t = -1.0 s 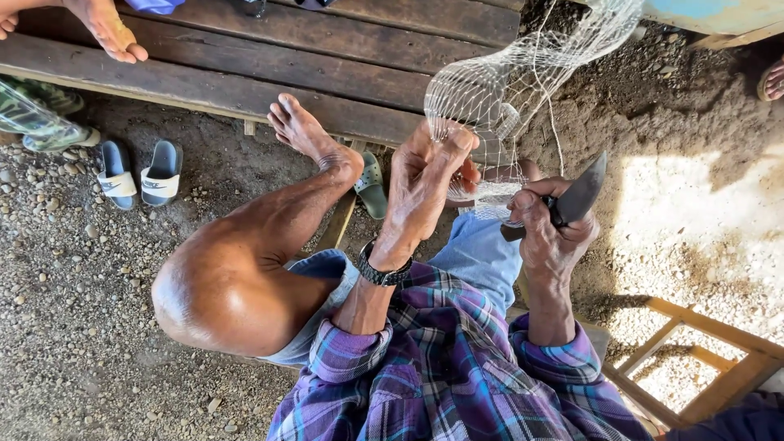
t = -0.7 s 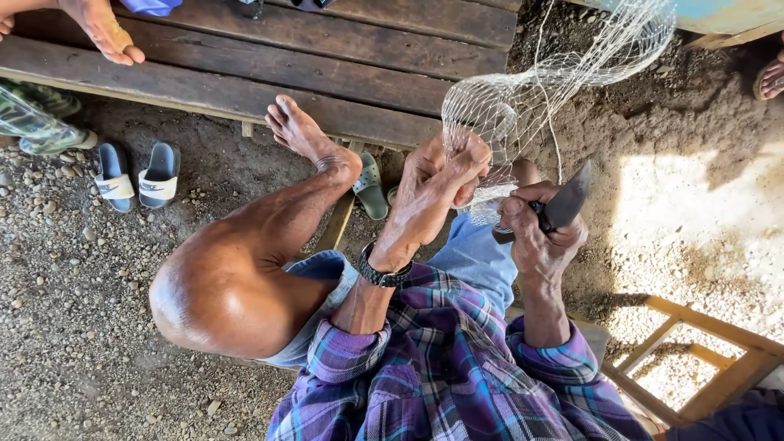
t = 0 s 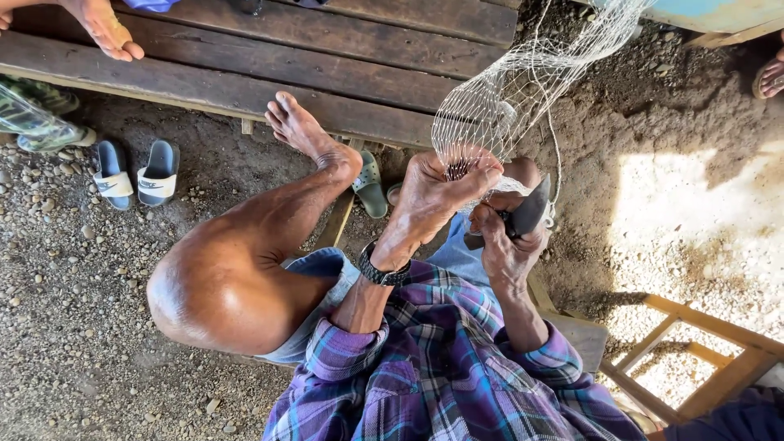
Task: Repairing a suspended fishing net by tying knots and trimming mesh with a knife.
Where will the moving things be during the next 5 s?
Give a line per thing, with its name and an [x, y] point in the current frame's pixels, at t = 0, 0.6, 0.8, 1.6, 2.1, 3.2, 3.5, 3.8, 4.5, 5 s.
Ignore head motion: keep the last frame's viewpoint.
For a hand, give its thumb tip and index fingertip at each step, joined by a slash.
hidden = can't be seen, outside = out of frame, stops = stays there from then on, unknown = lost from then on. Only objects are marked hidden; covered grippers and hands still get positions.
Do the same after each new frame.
white mesh fishing net: [490, 108] [484, 103] [481, 100] [478, 96] [478, 95] [492, 95] [495, 93] [480, 92] [482, 98] [494, 105]
knife with black-wrapped handle: [517, 220] [567, 249] [552, 245] [554, 238] [553, 237] [553, 235] [561, 225] [569, 216] [538, 224] [511, 237]
left hand: [490, 158]/[492, 159] [490, 165]/[493, 167] [487, 163]/[490, 165] [487, 156]/[488, 165] [488, 157]/[490, 157] [491, 166]/[495, 145] [497, 169]/[492, 146] [496, 164]/[497, 159] [496, 161]/[504, 161] [487, 177]/[498, 165]
right hand: [484, 208]/[491, 209] [579, 234]/[563, 192] [547, 212]/[529, 183] [520, 177]/[494, 148] [517, 168]/[495, 149] [519, 165]/[503, 150] [539, 152]/[518, 129] [560, 162]/[545, 139] [520, 211]/[519, 198] [489, 216]/[491, 214]

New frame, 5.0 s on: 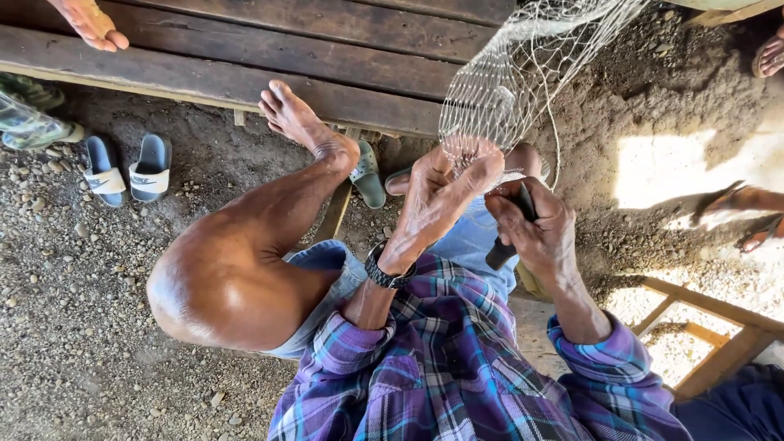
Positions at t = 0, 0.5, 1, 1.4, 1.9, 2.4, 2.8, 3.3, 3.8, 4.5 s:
white mesh fishing net: [495, 88] [490, 97] [480, 95] [481, 94] [475, 91] [474, 91] [475, 91] [481, 91] [490, 88] [505, 90]
knife with black-wrapped handle: [514, 225] [497, 230] [532, 357] [544, 290] [539, 244] [535, 237] [533, 235] [540, 233] [537, 229] [545, 207]
left hand: [490, 163]/[501, 151] [487, 170]/[497, 164] [483, 166]/[486, 165] [481, 174]/[486, 157] [482, 165]/[479, 156] [481, 164]/[476, 155] [479, 165]/[477, 156] [479, 156]/[480, 150] [475, 159]/[479, 151] [496, 178]/[508, 158]
right hand: [491, 204]/[493, 202] [481, 203]/[484, 196] [528, 310]/[506, 316] [533, 230]/[515, 217] [504, 171]/[490, 148] [501, 166]/[489, 149] [500, 165]/[489, 148] [504, 161]/[492, 147] [510, 157]/[499, 144] [508, 193]/[516, 153]

